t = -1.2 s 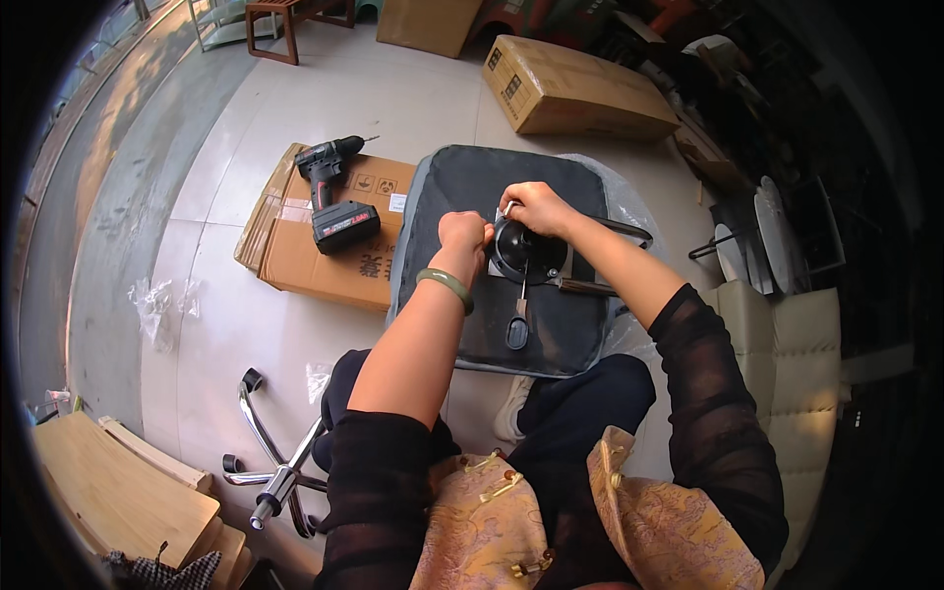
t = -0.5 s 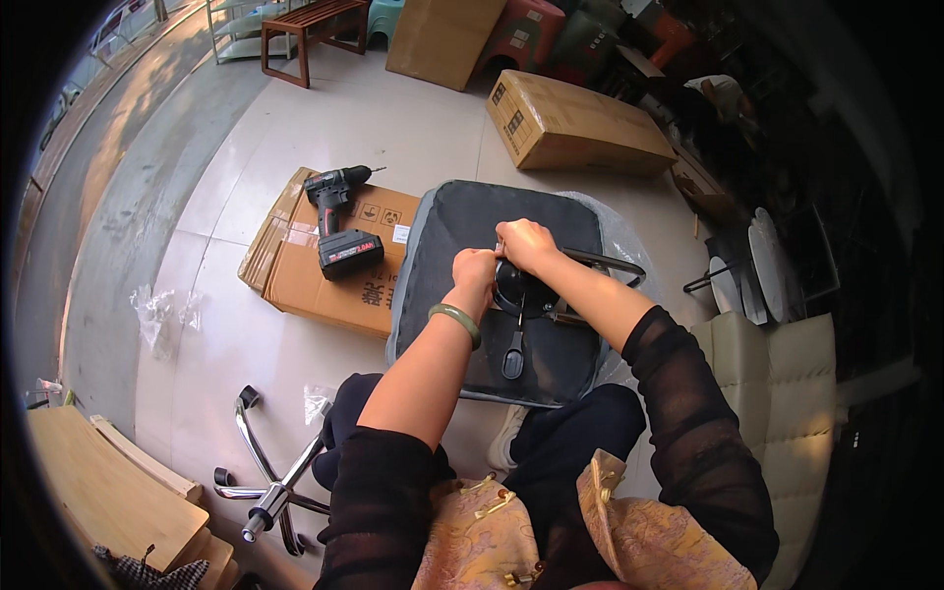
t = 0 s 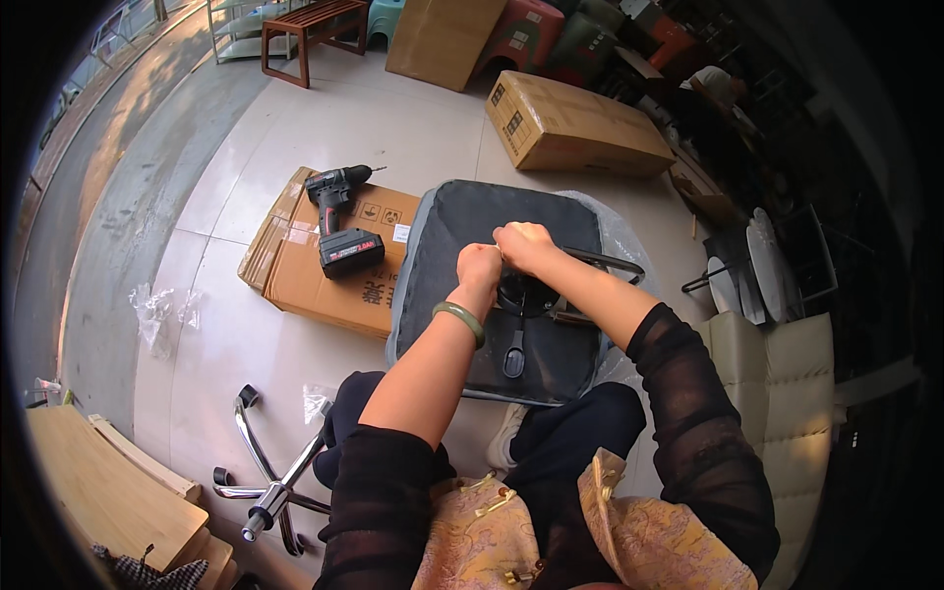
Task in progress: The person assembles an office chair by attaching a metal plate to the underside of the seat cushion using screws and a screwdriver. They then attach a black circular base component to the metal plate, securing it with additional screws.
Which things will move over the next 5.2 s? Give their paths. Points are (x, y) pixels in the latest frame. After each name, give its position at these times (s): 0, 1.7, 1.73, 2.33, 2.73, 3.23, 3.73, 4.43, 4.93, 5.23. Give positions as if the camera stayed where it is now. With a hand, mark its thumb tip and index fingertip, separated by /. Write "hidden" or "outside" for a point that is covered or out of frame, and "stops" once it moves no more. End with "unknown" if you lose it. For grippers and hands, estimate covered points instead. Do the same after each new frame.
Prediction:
small metal hex key: hidden hidden hidden (497, 245) (494, 248) (510, 281) (505, 282) (497, 287) (497, 292) hidden
left hand: (497, 254)/(498, 252) (483, 250)/(482, 242) (482, 251)/(483, 241) (479, 238)/(474, 231) (487, 239)/(479, 241) (506, 273)/(504, 269) (492, 285)/(488, 290) (534, 332)/(530, 325) stops
right hand: (509, 252)/(507, 249) (508, 249)/(508, 250) (508, 249)/(508, 250) (504, 251)/(512, 245) (506, 247)/(512, 249) (517, 284)/(510, 275) (508, 279)/(507, 278) (509, 288)/(507, 284) stops

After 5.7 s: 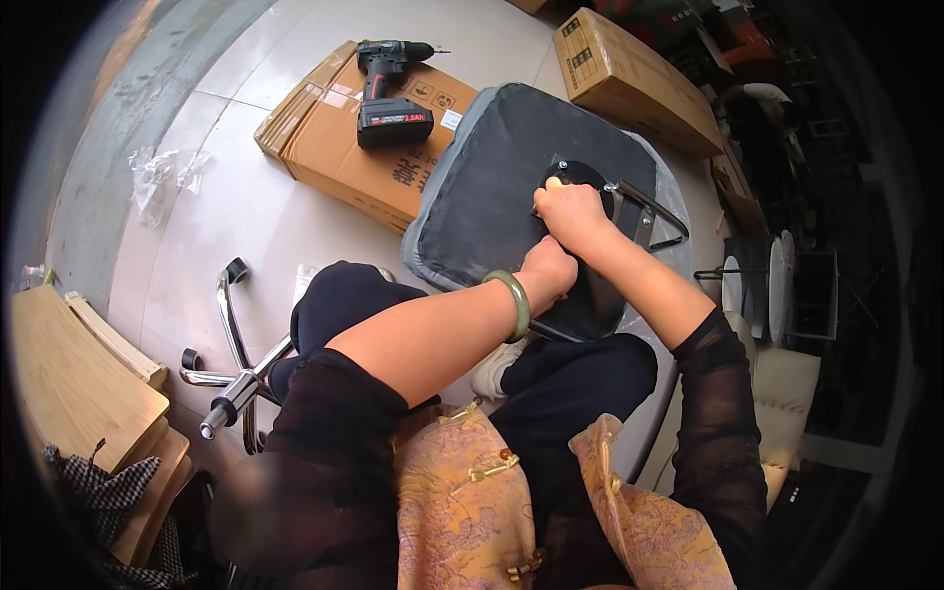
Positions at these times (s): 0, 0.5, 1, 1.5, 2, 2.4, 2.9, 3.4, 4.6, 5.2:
small metal hex key: hidden hidden hidden (538, 208) (607, 187) (607, 212) (595, 226) (612, 213) hidden (601, 218)
left hand: (564, 261)/(564, 252) (560, 262)/(557, 260) (560, 260)/(553, 259) (559, 254)/(549, 254) (564, 253)/(550, 253) (559, 197)/(548, 188) (561, 201)/(554, 194) (615, 218)/(603, 210) (608, 213)/(602, 209) (595, 214)/(592, 215)
right hand: (548, 208)/(549, 208) (547, 207)/(549, 203) (545, 210)/(547, 200) (541, 208)/(547, 200) (614, 193)/(609, 189) (611, 213)/(606, 208) (602, 225)/(601, 219) (600, 222)/(607, 224) (584, 227)/(584, 218) (588, 229)/(591, 225)

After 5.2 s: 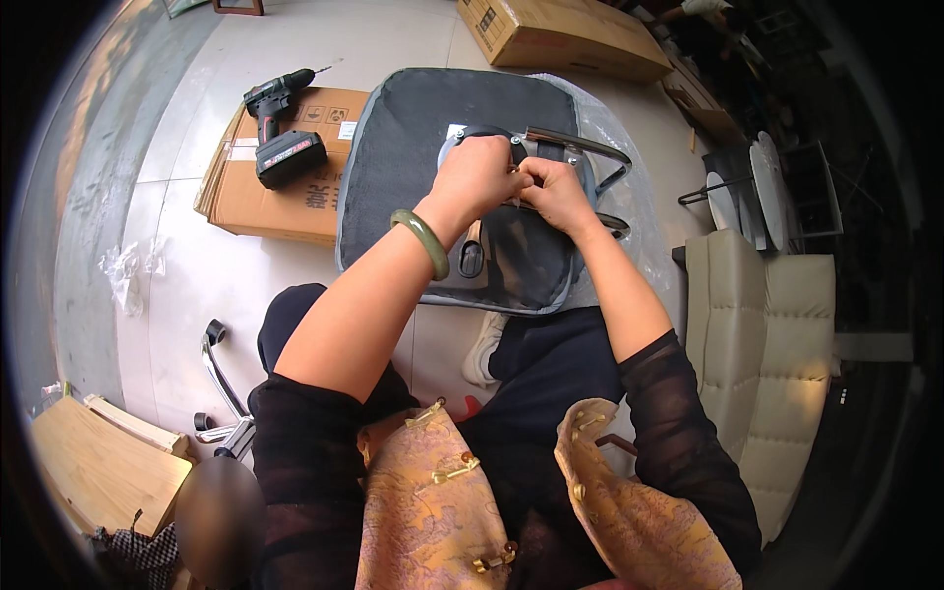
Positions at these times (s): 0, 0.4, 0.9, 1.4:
left hand: (506, 173)/(505, 174) (515, 158)/(509, 155) (521, 179)/(519, 168) (534, 173)/(517, 168)

